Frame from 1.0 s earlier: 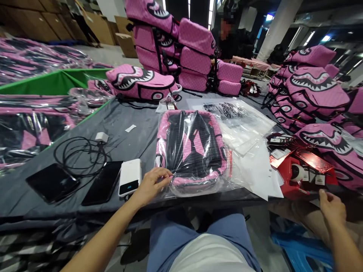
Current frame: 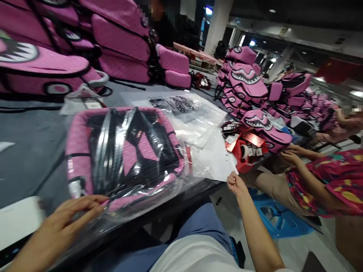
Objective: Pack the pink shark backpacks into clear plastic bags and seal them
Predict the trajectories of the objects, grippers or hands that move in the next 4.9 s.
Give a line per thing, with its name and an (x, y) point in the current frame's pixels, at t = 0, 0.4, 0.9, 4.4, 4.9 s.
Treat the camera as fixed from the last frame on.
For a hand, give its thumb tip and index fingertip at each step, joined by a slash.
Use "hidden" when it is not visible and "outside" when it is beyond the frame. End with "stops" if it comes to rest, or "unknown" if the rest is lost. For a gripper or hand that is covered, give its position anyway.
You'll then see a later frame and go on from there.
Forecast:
pink shark backpack with black straps: (37, 70) (37, 70) (37, 70) outside (155, 181)
hang tag in translucent white sleeve: (84, 102) (84, 102) (84, 102) outside hidden
left hand: (99, 207)/(102, 213) (104, 202)/(99, 213) (102, 202)/(107, 206) unknown
right hand: (232, 166)/(236, 175) (109, 209)/(129, 199) (120, 204)/(109, 198) (155, 80)/(185, 94) unknown

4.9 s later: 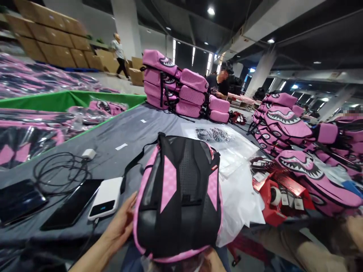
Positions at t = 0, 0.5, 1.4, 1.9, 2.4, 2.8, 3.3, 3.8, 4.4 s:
pink shark backpack with black straps: (180, 196) (177, 195) (176, 186) (173, 186) (175, 189) (177, 188) (177, 176) (174, 175) (174, 190)
left hand: (143, 195)/(149, 193) (154, 155)/(146, 150) (126, 151)/(125, 155) (122, 137)/(117, 143) (157, 134)/(155, 139) (171, 146)/(171, 142) (205, 161)/(208, 162) (205, 158)/(207, 152) (197, 187)/(204, 188)

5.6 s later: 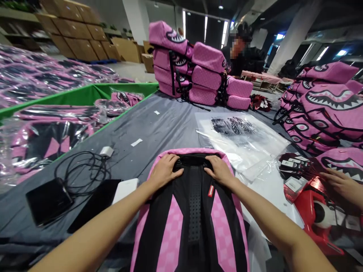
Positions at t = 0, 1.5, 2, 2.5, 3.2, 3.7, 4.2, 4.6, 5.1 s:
pink shark backpack with black straps: (193, 212) (193, 192) (188, 187) (190, 185) (192, 190) (197, 200) (198, 193) (196, 178) (196, 178)
left hand: (183, 168)/(181, 161) (199, 159)/(194, 151) (203, 220)/(199, 220) (198, 208)/(200, 211) (195, 204)/(202, 189) (195, 177)/(193, 162) (207, 170)/(204, 155) stops
right hand: (204, 168)/(203, 159) (204, 150)/(201, 146) (190, 178)/(188, 166) (181, 239)/(180, 235) (182, 249)/(183, 239) (201, 166)/(204, 153) (207, 145)/(206, 143) (217, 140)/(219, 139) (217, 130)/(220, 132)

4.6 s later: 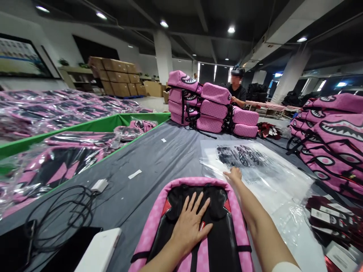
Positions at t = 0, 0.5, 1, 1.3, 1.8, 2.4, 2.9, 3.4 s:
pink shark backpack with black straps: (196, 230) (196, 231) (195, 237) (195, 234) (194, 236) outside outside outside
clear plastic bag: (250, 172) (245, 173) (241, 176) (239, 175) (247, 177) (247, 194) (219, 206) (213, 235)
left hand: (210, 224)/(210, 199) (211, 221)/(211, 197) (211, 218)/(211, 197) (209, 219)/(210, 198) (211, 221)/(211, 198) (208, 210)/(211, 205) (206, 266)/outside (196, 240)/(200, 228)
right hand: (224, 172)/(227, 171) (224, 162)/(227, 164) (258, 189)/(257, 189) (239, 180)/(237, 175) (233, 161)/(236, 165) (219, 178)/(223, 181) (237, 190)/(242, 199) (234, 263)/(234, 241)

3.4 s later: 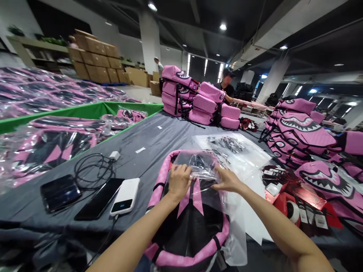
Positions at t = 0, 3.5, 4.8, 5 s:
pink shark backpack with black straps: (190, 208) (185, 187) (184, 170) (184, 170)
clear plastic bag: (201, 172) (184, 196) (173, 186) (176, 184)
hang tag in translucent white sleeve: (237, 238) (237, 238) (237, 207) (242, 208)
left hand: (192, 174)/(194, 169) (150, 219)/(152, 224) (204, 222)/(211, 225) (205, 223)/(209, 224)
right hand: (212, 184)/(213, 175) (218, 209)/(221, 219) (223, 226)/(220, 242) (219, 232)/(215, 249)

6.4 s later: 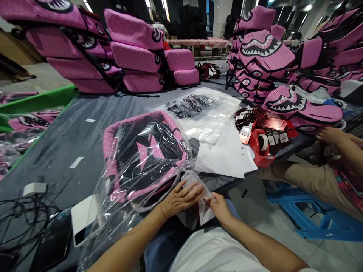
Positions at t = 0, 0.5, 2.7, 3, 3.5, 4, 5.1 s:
pink shark backpack with black straps: (146, 156) (146, 156) (148, 154) (137, 158) (141, 165) (143, 164) (139, 166)
clear plastic bag: (139, 175) (139, 176) (149, 176) (157, 175) (158, 181) (157, 182) (148, 185)
hang tag in translucent white sleeve: (201, 200) (202, 208) hidden hidden hidden hidden hidden
left hand: (192, 195)/(205, 193) (193, 191)/(206, 184) (196, 149)/(191, 140) (155, 229)/(155, 230) outside (104, 249)/(119, 245) (96, 251)/(100, 252)
right hand: (203, 197)/(205, 201) (207, 196)/(205, 207) (211, 172)/(209, 165) (219, 186)/(223, 188) (233, 182)/(235, 183) (216, 171)/(221, 176) (219, 169)/(220, 167)

